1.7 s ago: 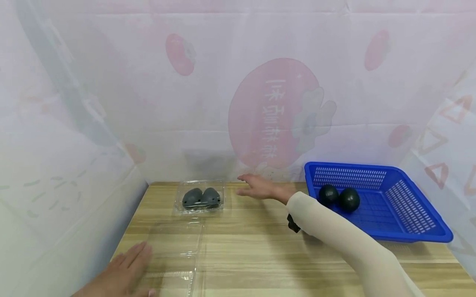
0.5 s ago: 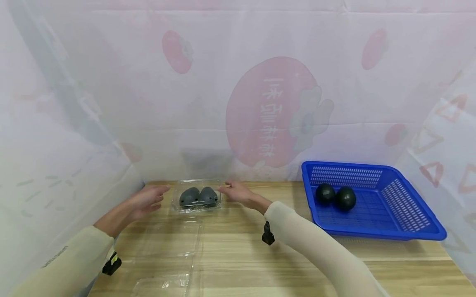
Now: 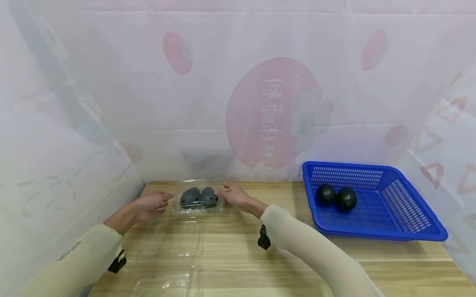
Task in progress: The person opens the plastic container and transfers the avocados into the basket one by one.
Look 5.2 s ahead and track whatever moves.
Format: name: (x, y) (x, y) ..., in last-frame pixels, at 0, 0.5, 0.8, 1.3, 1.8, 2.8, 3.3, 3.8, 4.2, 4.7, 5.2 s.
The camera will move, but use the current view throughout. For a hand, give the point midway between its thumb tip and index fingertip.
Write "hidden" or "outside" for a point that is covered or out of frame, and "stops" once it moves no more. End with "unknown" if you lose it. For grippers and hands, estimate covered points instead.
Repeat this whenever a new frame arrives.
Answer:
clear plastic clamshell container: (199, 196) (199, 195) (199, 195) (204, 190) (214, 193) (247, 207) (253, 212) (253, 210) (253, 207) stops
dark green avocado: (208, 197) (209, 197) (208, 196) (214, 191) (225, 194) (257, 209) (263, 214) (263, 211) (262, 209) (263, 205) (259, 203)
left hand: (164, 194) (176, 198) (171, 196) (175, 192) (184, 197) (218, 210) (227, 220) (227, 214) (225, 208) (228, 200) (243, 189)
right hand: (213, 187) (213, 188) (214, 187) (219, 182) (230, 184) (265, 197) (273, 203) (271, 202) (271, 199) (272, 196) (271, 204)

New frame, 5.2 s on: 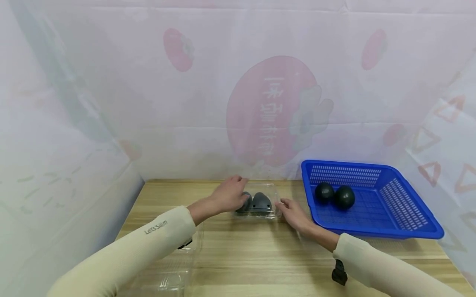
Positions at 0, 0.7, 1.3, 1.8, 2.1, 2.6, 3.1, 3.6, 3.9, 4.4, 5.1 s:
left hand: (242, 187) (259, 197) (268, 208) (273, 212) (271, 214) (269, 216) (271, 214) (270, 213) (269, 212) (271, 212) (253, 191)
right hand: (270, 202) (271, 212) (273, 215) (271, 214) (271, 215) (272, 216) (270, 216) (271, 215) (271, 214) (271, 214) (269, 227)

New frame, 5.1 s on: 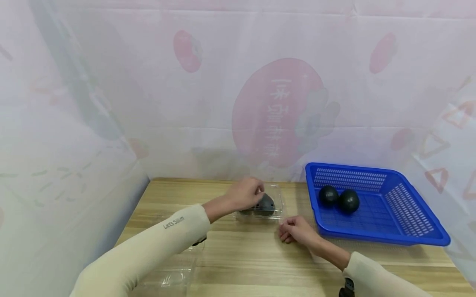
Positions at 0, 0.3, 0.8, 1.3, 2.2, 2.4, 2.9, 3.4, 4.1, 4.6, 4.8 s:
left hand: (257, 192) (238, 189) (217, 202) (222, 212) (228, 216) stops
right hand: (272, 229) (269, 233) (253, 222) (242, 213) (230, 213) (229, 212) (231, 213) (229, 208) (233, 207) (241, 208) (243, 208)

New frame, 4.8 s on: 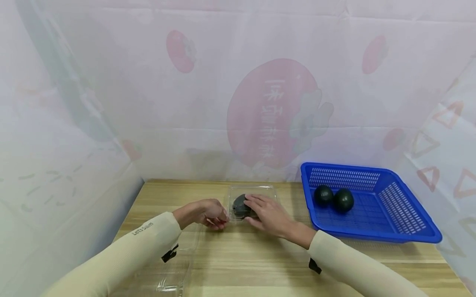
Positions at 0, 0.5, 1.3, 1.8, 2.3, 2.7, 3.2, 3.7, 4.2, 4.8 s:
dark green avocado: (262, 205) (262, 205) (262, 205) (262, 205) (262, 205) (262, 205) (263, 212) (262, 217) (263, 219) (263, 224)
left hand: (223, 220) (222, 222) (225, 204) (230, 204) (230, 204) (232, 204) (231, 207) (230, 212) (230, 215) (231, 220)
right hand: (238, 209) (242, 202) (246, 186) (253, 174) (261, 166) (264, 169) (267, 175) (267, 183) (267, 188) (265, 200)

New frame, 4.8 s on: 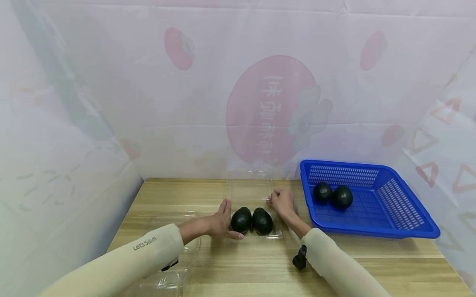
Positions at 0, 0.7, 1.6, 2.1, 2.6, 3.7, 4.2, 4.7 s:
right hand: (265, 197) (265, 197) (259, 188) (253, 196) (252, 215) (253, 226) stops

